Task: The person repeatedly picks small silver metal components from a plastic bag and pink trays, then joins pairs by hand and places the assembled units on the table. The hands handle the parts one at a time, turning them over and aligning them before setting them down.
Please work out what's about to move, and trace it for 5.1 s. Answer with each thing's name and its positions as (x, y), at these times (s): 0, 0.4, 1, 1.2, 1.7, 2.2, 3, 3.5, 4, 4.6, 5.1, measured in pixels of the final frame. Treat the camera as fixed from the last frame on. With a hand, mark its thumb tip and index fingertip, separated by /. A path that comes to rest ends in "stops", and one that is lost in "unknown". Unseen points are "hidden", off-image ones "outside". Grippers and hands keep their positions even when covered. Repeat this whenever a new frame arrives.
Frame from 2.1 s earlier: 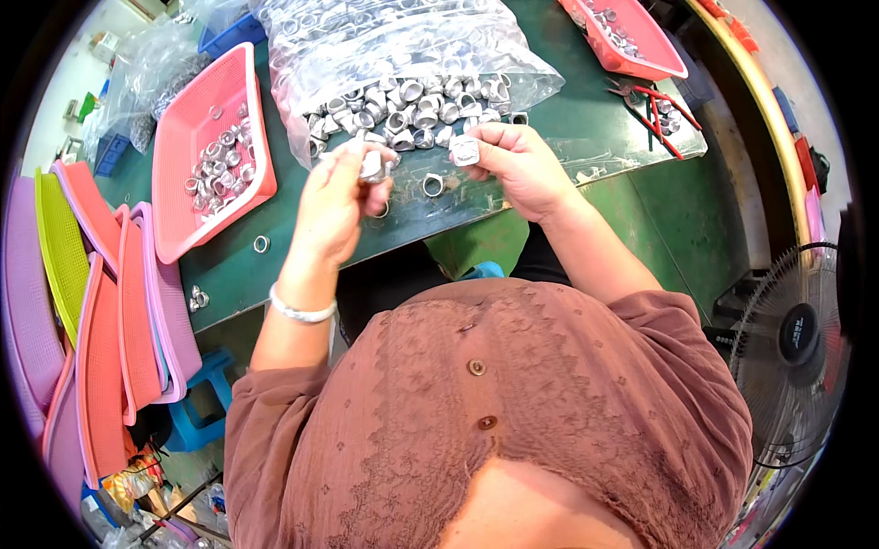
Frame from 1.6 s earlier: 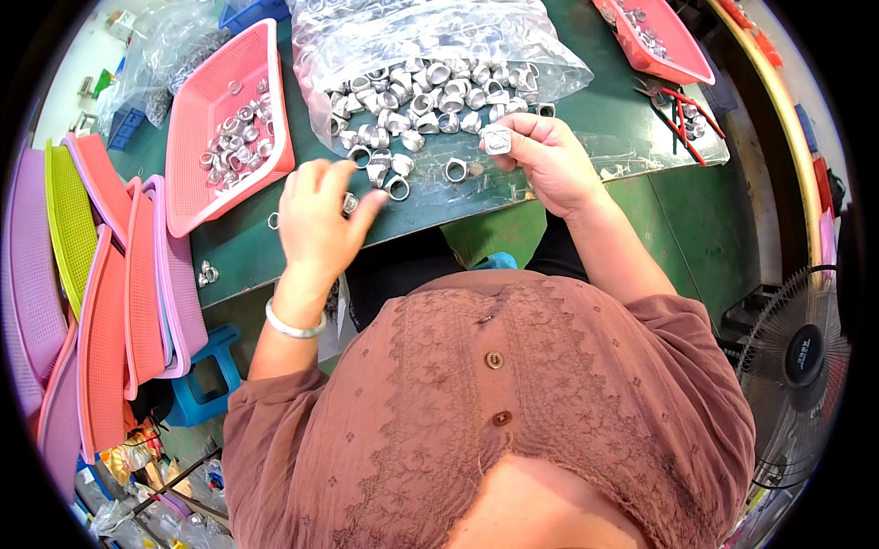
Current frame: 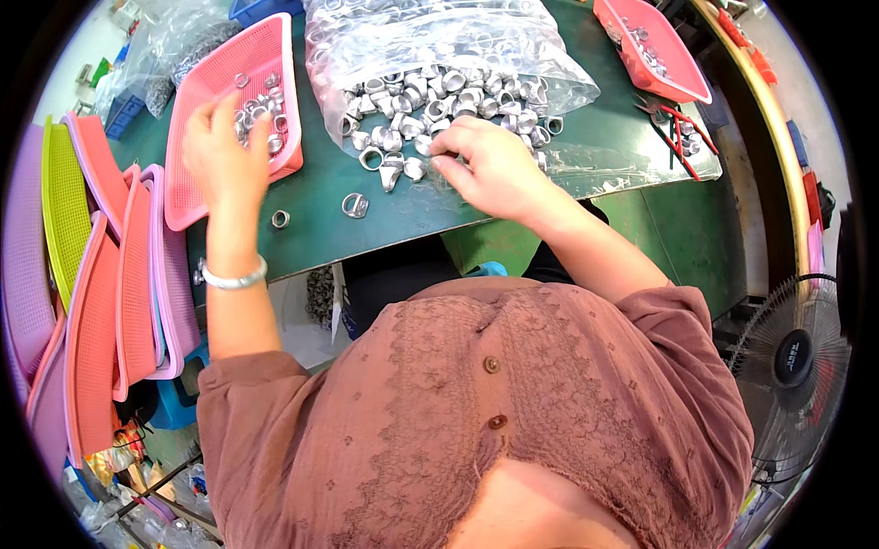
silver signet ring: (390, 174) (390, 170) (390, 162) (394, 168) (402, 207) stops
silver signet ring: hidden hidden hidden hidden hidden hidden (425, 144) (428, 139) (441, 132) (450, 126) (457, 138)
left hand: (260, 113)/(242, 93) (392, 189)/(376, 184) (396, 187)/(388, 177) (400, 196)/(393, 184) (388, 188)/(389, 169) (404, 169)/(396, 144) (251, 112)/(236, 87) (402, 155)/(389, 147) (418, 159)/(405, 157) (427, 171)/(421, 155) (425, 170)/(424, 147)
right hand: (438, 163)/(442, 156) (423, 165)/(430, 160) (440, 142)/(437, 155) (441, 144)/(438, 160) (454, 138)/(448, 154) (455, 137)/(444, 150) (437, 130)/(440, 129) (433, 135)/(445, 131) (452, 121)/(448, 136) (457, 132)/(445, 146) (453, 140)/(443, 150)

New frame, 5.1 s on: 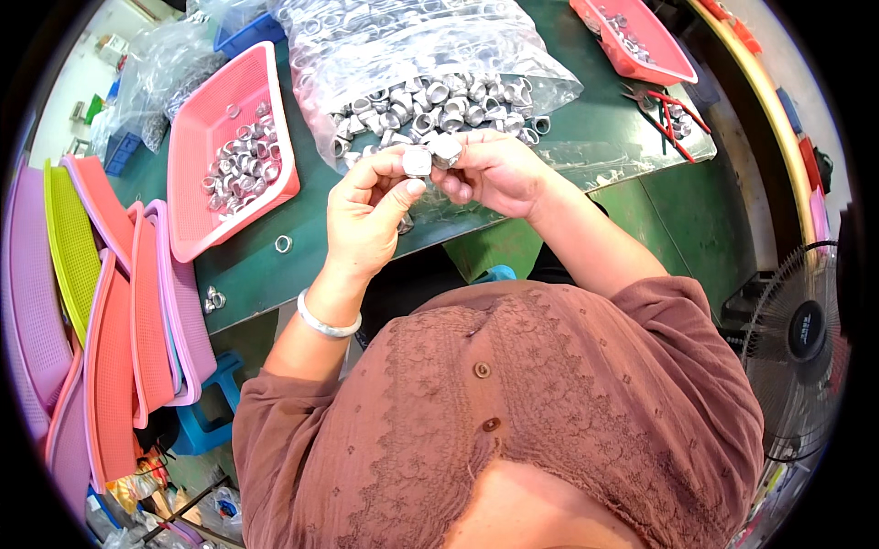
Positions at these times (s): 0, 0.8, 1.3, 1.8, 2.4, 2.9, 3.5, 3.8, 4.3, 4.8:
silver signet ring: (416, 162) (378, 171) hidden hidden hidden hidden hidden hidden hidden hidden
silver signet ring: (445, 150) (385, 154) hidden hidden hidden hidden hidden hidden hidden hidden
silver signet ring: hidden hidden (353, 160) (363, 168) (376, 180) (384, 186) hidden hidden hidden hidden
silver signet ring: hidden hidden hidden (405, 142) (405, 164) (397, 173) hidden hidden hidden hidden
silver signet ring: hidden hidden hidden hidden hidden hidden hidden hidden (399, 135) (391, 155)
left hand: (417, 185)/(413, 163) (390, 173)/(377, 136) (335, 172)/(320, 163) (352, 169)/(353, 169) (367, 176)/(368, 163) (380, 185)/(386, 160) (244, 140)/(235, 122) (369, 175)/(374, 157) (381, 161)/(379, 149) (390, 172)/(390, 163)
right hand: (442, 152)/(433, 163) (409, 152)/(413, 174) (410, 149)/(418, 140) (417, 135)/(419, 134) (413, 164)/(403, 172) (406, 162)/(397, 161) (407, 133)/(389, 122) (404, 140)/(395, 138) (420, 153)/(416, 141) (417, 171)/(410, 158)

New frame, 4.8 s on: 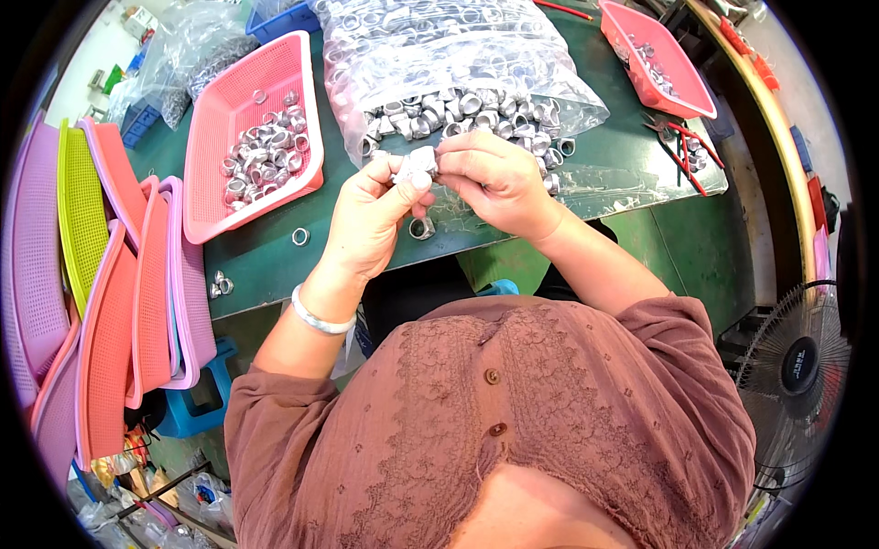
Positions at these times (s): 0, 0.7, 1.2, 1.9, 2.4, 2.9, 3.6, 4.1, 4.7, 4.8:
silver signet ring: hidden (380, 158) (385, 161) (385, 172) (386, 164) (240, 131) hidden hidden hidden hidden
silver signet ring: hidden hidden hidden (418, 157) (410, 157) (260, 125) hidden hidden hidden hidden
left hand: (421, 177)/(421, 168) (354, 159)/(353, 141) (388, 172)/(380, 164) (383, 172)/(394, 171) (385, 168)/(397, 161) (267, 134)/(259, 126) (435, 164)/(437, 137) (431, 155)/(429, 147) (421, 133)/(445, 137) (418, 132)/(444, 136)
right hand: (447, 179)/(442, 166) (416, 142)/(409, 123) (426, 135)/(421, 128) (432, 162)/(421, 149) (430, 171)/(414, 111) (458, 131)/(446, 105) (461, 113)/(460, 110) (474, 121)/(467, 128) (469, 131)/(465, 144) (467, 130)/(464, 145)

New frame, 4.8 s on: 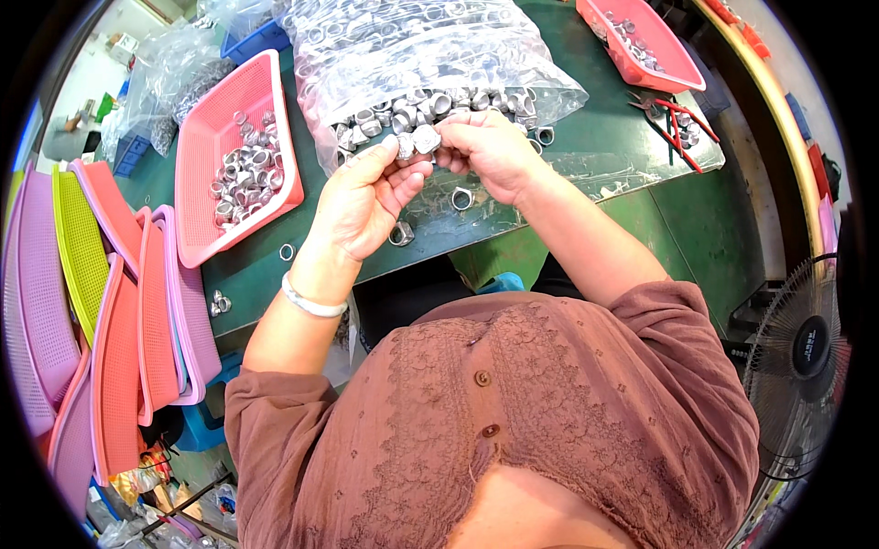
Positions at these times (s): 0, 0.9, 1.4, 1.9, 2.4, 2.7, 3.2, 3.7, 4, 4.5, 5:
silver signet ring: (405, 147) (388, 146) (241, 139) hidden hidden hidden hidden hidden hidden hidden hidden
silver signet ring: (426, 139) (413, 143) (264, 134) hidden hidden hidden hidden hidden hidden hidden hidden
silver signet ring: hidden hidden hidden hidden (407, 149) (411, 138) (410, 157) (396, 166) (394, 170) hidden hidden
silver signet ring: hidden hidden hidden hidden (432, 148) (428, 126) (418, 132) (416, 146) (417, 151) hidden hidden
left hand: (384, 139)/(411, 140) (399, 151)/(402, 143) (273, 145)/(253, 132) (403, 161)/(409, 137) (411, 155)/(403, 159) (397, 147)/(403, 142) (392, 152)/(399, 153) (377, 154)/(411, 136) (373, 147)/(412, 143) (226, 137)/(215, 124) (431, 150)/(429, 127)
right hand: (435, 131)/(433, 147) (428, 140)/(418, 126) (451, 137)/(442, 117) (440, 162)/(438, 150) (444, 146)/(431, 135) (445, 133)/(426, 111) (433, 148)/(425, 100) (434, 163)/(436, 85) (432, 166)/(431, 93) (476, 136)/(466, 117) (465, 155)/(458, 146)

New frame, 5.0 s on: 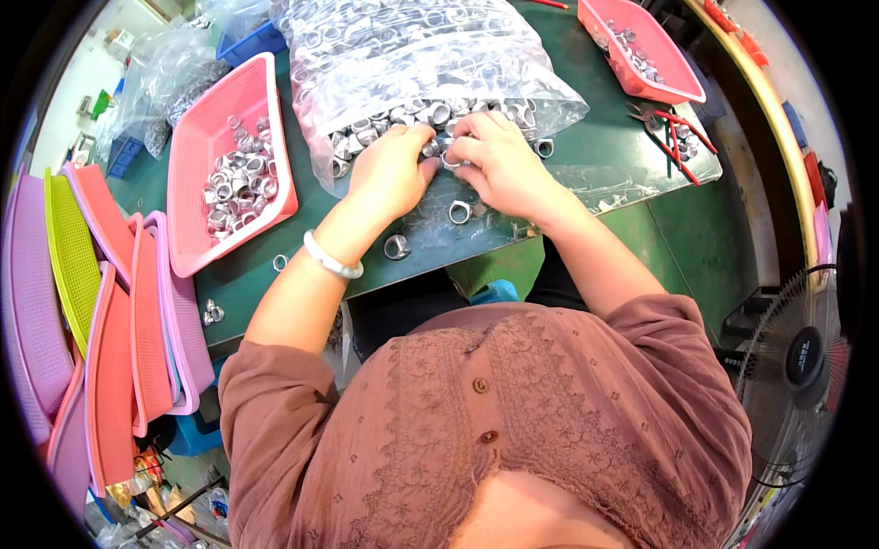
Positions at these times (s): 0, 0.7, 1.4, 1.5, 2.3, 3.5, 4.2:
silver signet ring: (430, 148) (397, 155) (399, 158) (399, 159) (395, 161) (222, 153) hidden
silver signet ring: (450, 158) (454, 144) (428, 157) (428, 157) (421, 152) (237, 156) hidden
left hand: (429, 161)/(427, 137) (396, 163)/(399, 156) (396, 179)/(400, 157) (396, 179)/(400, 158) (397, 179)/(404, 158) (246, 154)/(229, 144) (451, 163)/(441, 150)
right hand: (464, 167)/(456, 157) (461, 164)/(449, 148) (436, 177)/(424, 168) (437, 177)/(423, 168) (434, 175)/(422, 165) (492, 134)/(483, 121) (484, 161)/(482, 159)

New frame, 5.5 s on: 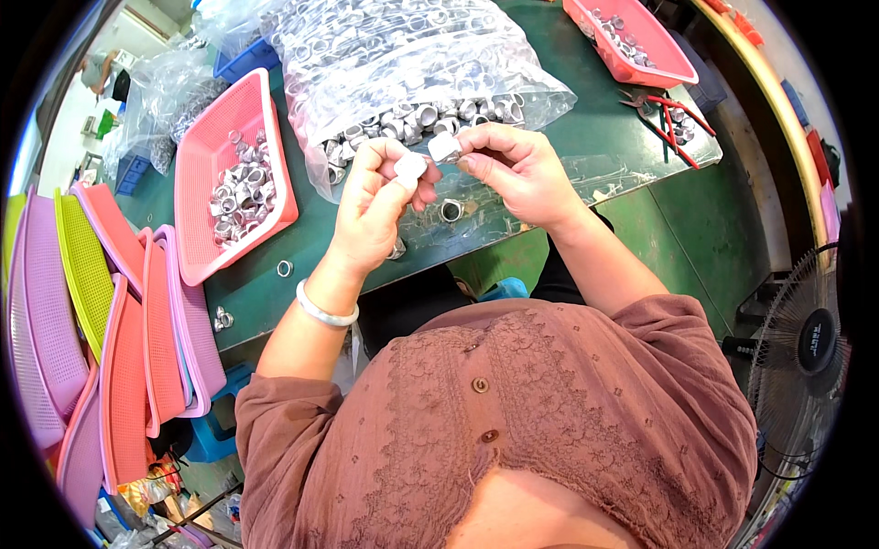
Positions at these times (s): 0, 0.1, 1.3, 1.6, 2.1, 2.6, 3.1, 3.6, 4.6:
silver signet ring: (444, 147) (444, 148) (433, 166) (457, 140) (500, 131) (490, 143) (475, 157) (451, 174) hidden
silver signet ring: hidden hidden hidden hidden hidden (459, 141) (451, 163) (435, 176) hidden
left hand: (407, 171)/(413, 156) (402, 168)/(411, 154) (385, 158)/(426, 154) (414, 189)/(412, 181) (480, 181)/(474, 169) (435, 143)/(455, 148) (433, 160)/(450, 157) (413, 164)/(447, 157) (472, 187)/(495, 161)
right hand: (464, 162)/(455, 155) (464, 163)/(454, 157) (455, 174)/(445, 165) (477, 156)/(469, 145) (517, 147)/(510, 139) (505, 163)/(496, 151) (493, 173)/(485, 158) (479, 183)/(462, 170) (530, 202)/(522, 182)

